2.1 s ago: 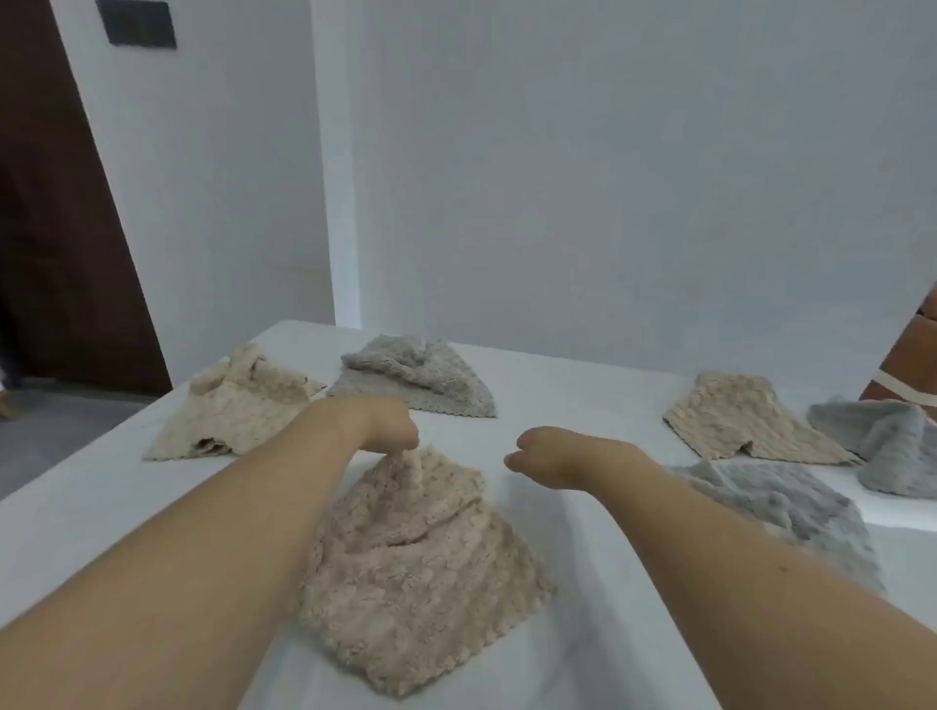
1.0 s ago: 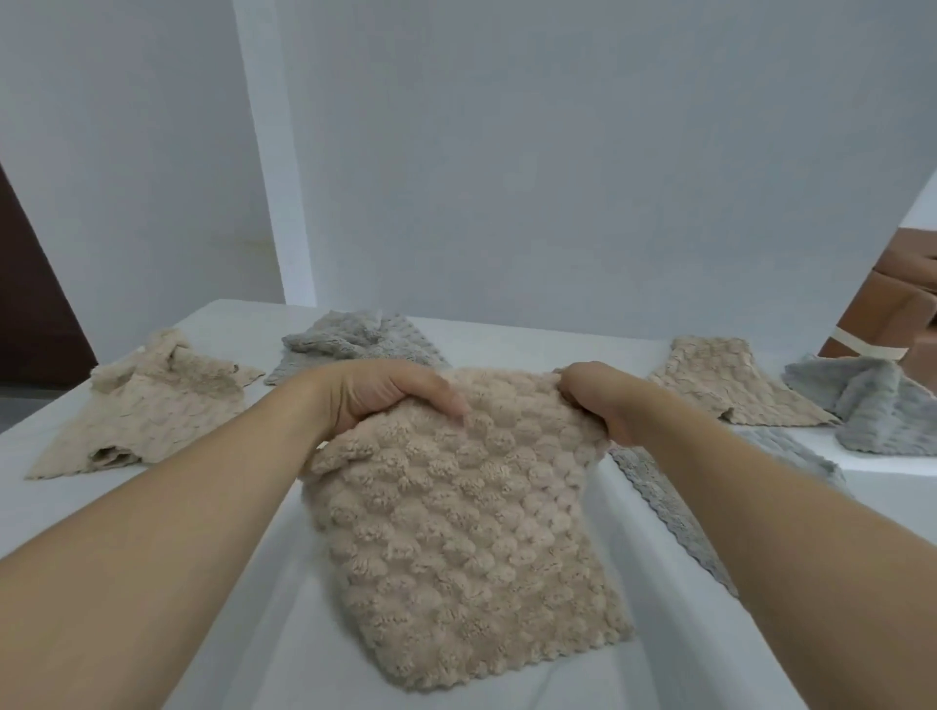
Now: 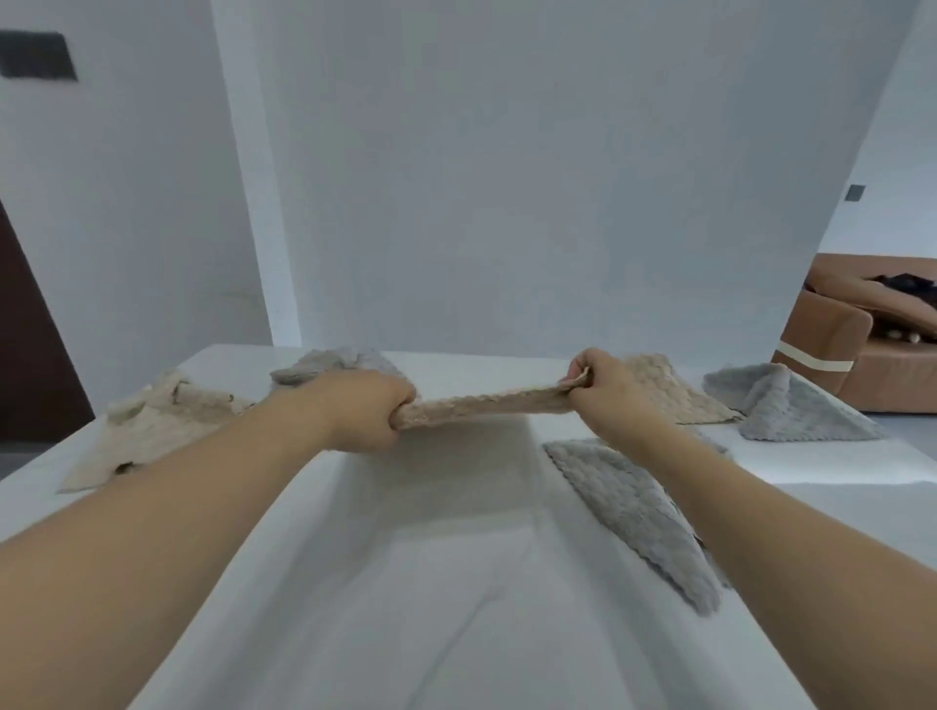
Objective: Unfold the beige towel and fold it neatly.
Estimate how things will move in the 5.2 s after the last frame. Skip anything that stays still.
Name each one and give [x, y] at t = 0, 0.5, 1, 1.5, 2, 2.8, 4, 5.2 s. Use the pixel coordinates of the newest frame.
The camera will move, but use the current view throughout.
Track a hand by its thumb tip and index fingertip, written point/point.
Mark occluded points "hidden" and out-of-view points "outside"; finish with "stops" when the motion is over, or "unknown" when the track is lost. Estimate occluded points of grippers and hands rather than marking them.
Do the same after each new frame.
beige textured towel: [488, 404] [445, 540] stops
left hand: [381, 425]/[386, 422] [387, 618]/[338, 641] [439, 441]/[432, 423] [436, 455]/[428, 430] [378, 458]/[363, 434] [389, 483]/[376, 451] [353, 545]/[338, 500] [372, 466]/[360, 438]
right hand: [584, 395]/[568, 386] [561, 517]/[540, 540] [459, 448]/[462, 429] [463, 455]/[467, 431] [506, 462]/[518, 438] [506, 484]/[516, 454] [532, 521]/[541, 486] [502, 461]/[509, 435]

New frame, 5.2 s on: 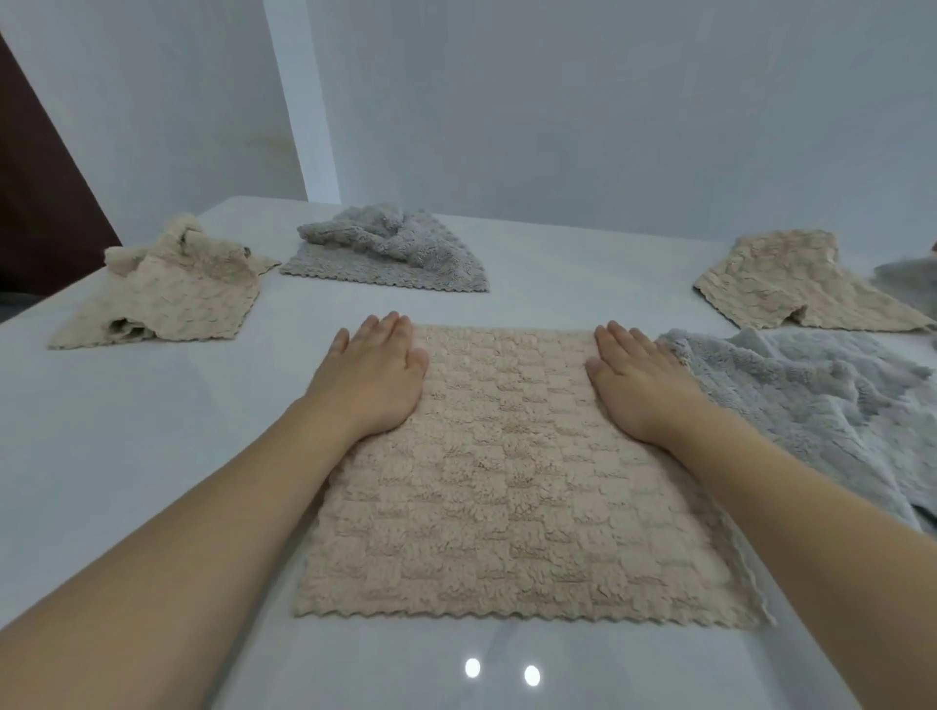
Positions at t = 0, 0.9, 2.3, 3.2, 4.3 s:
beige textured towel: [515, 454] [515, 454] [515, 454] [515, 454] [543, 497]
left hand: [419, 349]/[404, 314] [411, 383]/[398, 340] [496, 356]/[486, 319] [421, 414]/[393, 358] [422, 490]/[414, 517]
right hand: [592, 357]/[600, 325] [609, 396]/[616, 356] [530, 362]/[535, 325] [604, 409]/[623, 366] [755, 503]/[756, 534]

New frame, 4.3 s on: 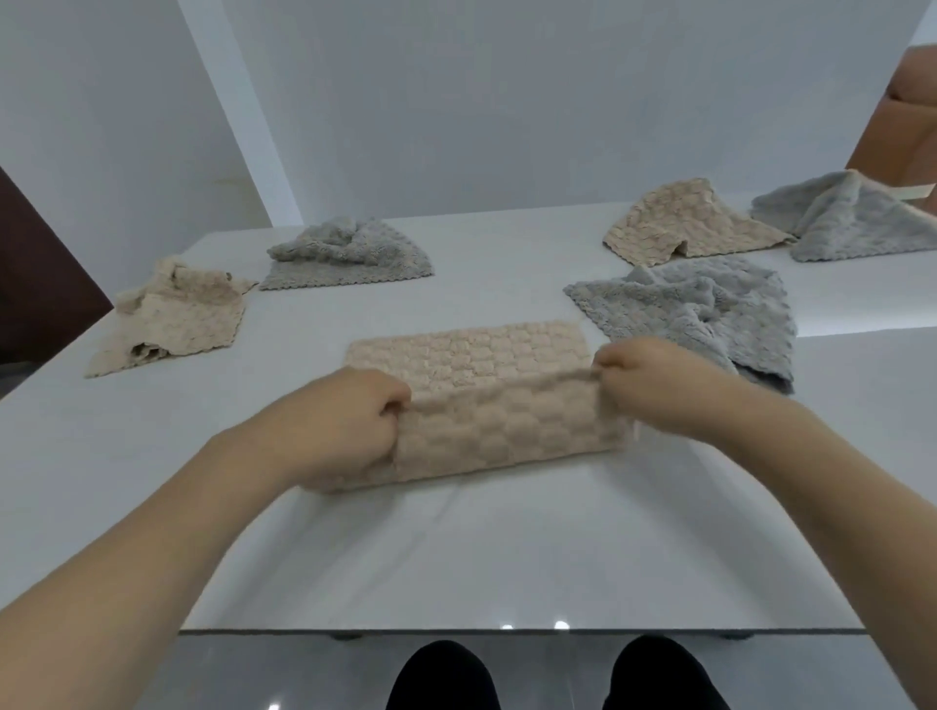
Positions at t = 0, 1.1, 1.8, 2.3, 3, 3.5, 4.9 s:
beige textured towel: [476, 405] [470, 378] [468, 365] stops
left hand: [386, 410]/[380, 424] [398, 333]/[379, 340] [386, 325]/[377, 322] [378, 317]/[378, 305] [391, 332]/[391, 327] [381, 328]/[383, 321] [452, 335]/[432, 301]
right hand: [613, 377]/[612, 394] [558, 304]/[559, 304] [563, 286]/[540, 283] [565, 291]/[547, 287] [518, 321]/[522, 302] [483, 327]/[486, 299] [485, 327]/[496, 297]

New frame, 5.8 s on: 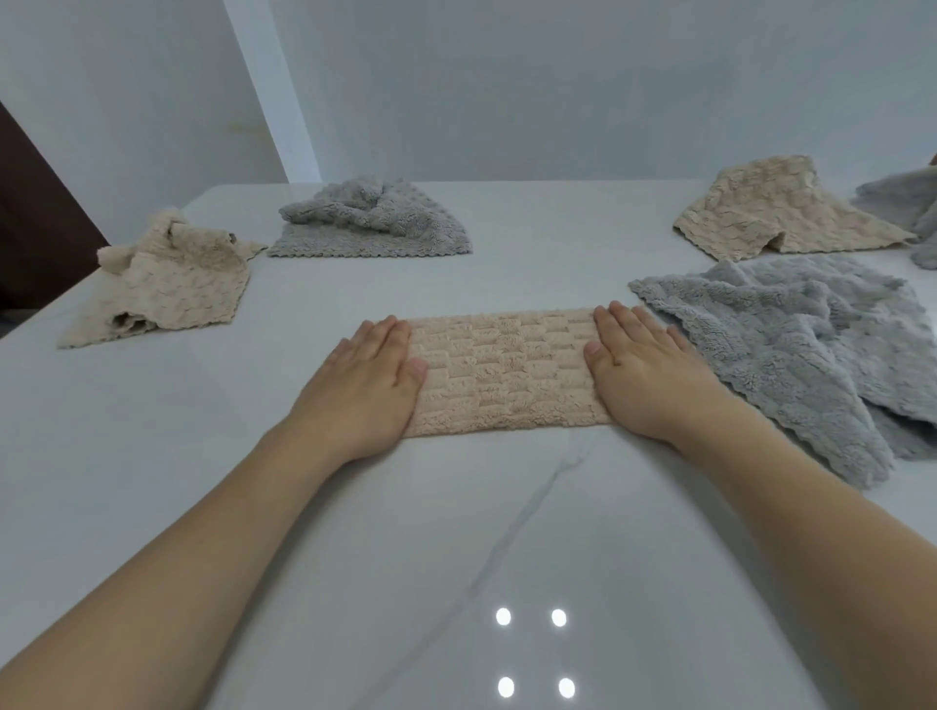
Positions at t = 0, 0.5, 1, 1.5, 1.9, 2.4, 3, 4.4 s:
beige textured towel: [505, 370] [510, 369] [511, 371] [513, 365] [512, 363] [503, 396] [499, 378] [502, 407]
left hand: [418, 357]/[404, 319] [421, 323]/[410, 326] [416, 323]/[407, 323] [439, 287]/[438, 277] [419, 362]/[416, 321] [421, 486]/[447, 443] [371, 440]/[384, 446] [466, 353]/[421, 379]
right hand: [594, 339]/[601, 304] [597, 301]/[596, 301] [578, 291]/[594, 314] [562, 282]/[559, 270] [623, 326]/[647, 296] [557, 303]/[554, 286] [432, 507]/[470, 455] [521, 386]/[559, 383]

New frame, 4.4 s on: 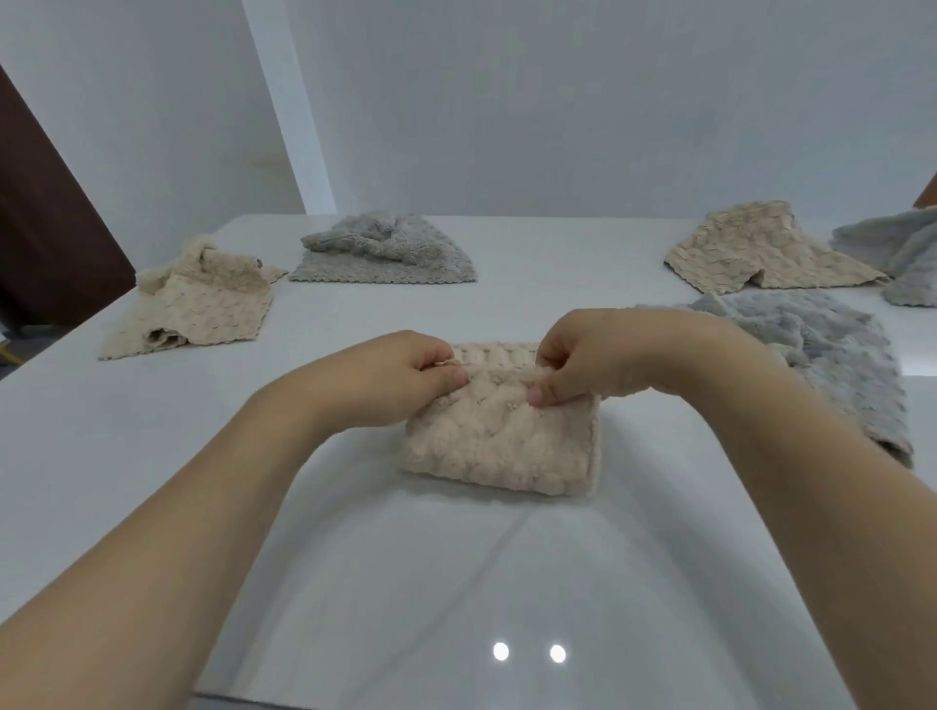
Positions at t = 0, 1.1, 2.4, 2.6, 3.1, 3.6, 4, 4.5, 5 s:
beige textured towel: [502, 420] [490, 399] [485, 368] [486, 364] [486, 361] [487, 362] [490, 362] [491, 360] [496, 349]
left hand: [471, 371]/[431, 393] [462, 338]/[409, 355] [457, 318]/[442, 358] [457, 339]/[448, 349] [451, 317]/[445, 347] [463, 343]/[436, 343] [446, 330]/[440, 351] [471, 352]/[451, 356] [458, 346]/[456, 354]
right hand: [520, 401]/[554, 400] [494, 336]/[479, 333] [493, 300]/[507, 321] [489, 302]/[514, 326] [500, 295]/[497, 303] [490, 301]/[517, 321] [497, 296]/[521, 321] [492, 299]/[526, 326] [504, 291]/[532, 319]

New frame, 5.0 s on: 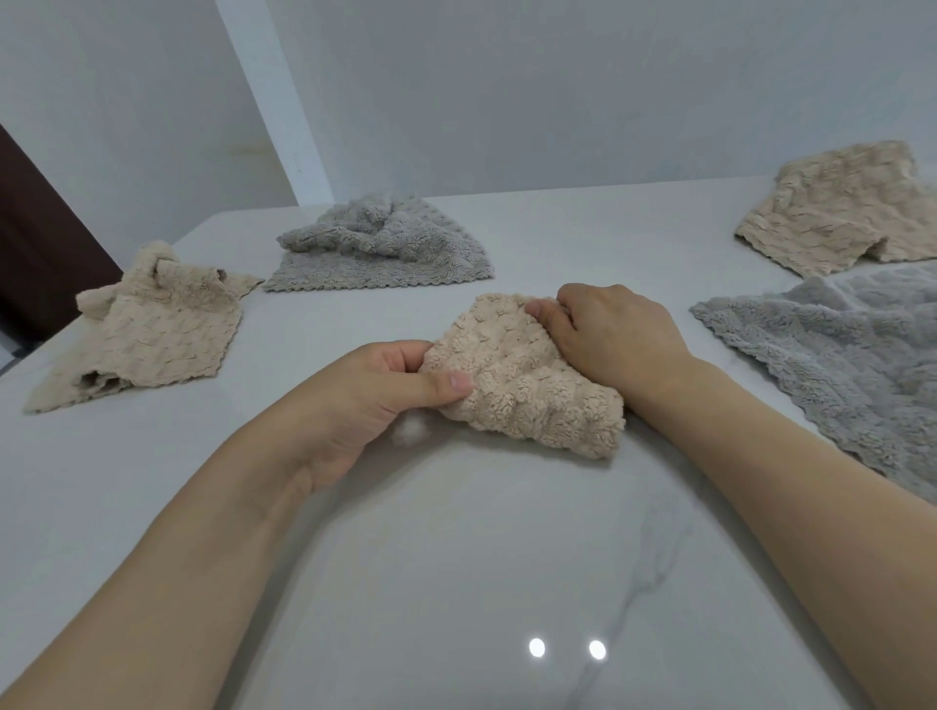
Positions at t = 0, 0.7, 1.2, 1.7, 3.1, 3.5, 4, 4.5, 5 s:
beige textured towel: [527, 376] [527, 371] [520, 369] [521, 371] [600, 408] [579, 406] stops
left hand: [474, 385]/[472, 388] [472, 399]/[503, 378] [559, 422]/[539, 396] [563, 450]/[552, 404] [534, 394]/[564, 365] [564, 383]/[544, 330] [515, 384]/[497, 334] [552, 371]/[521, 325] [500, 353]/[479, 304]
right hand: [532, 293]/[572, 328] [567, 301]/[568, 315] [556, 293]/[587, 333] [558, 284]/[583, 328] [676, 328]/[685, 331] [603, 382]/[591, 332] [607, 379]/[596, 327] [611, 381]/[601, 329] [660, 329]/[643, 278]

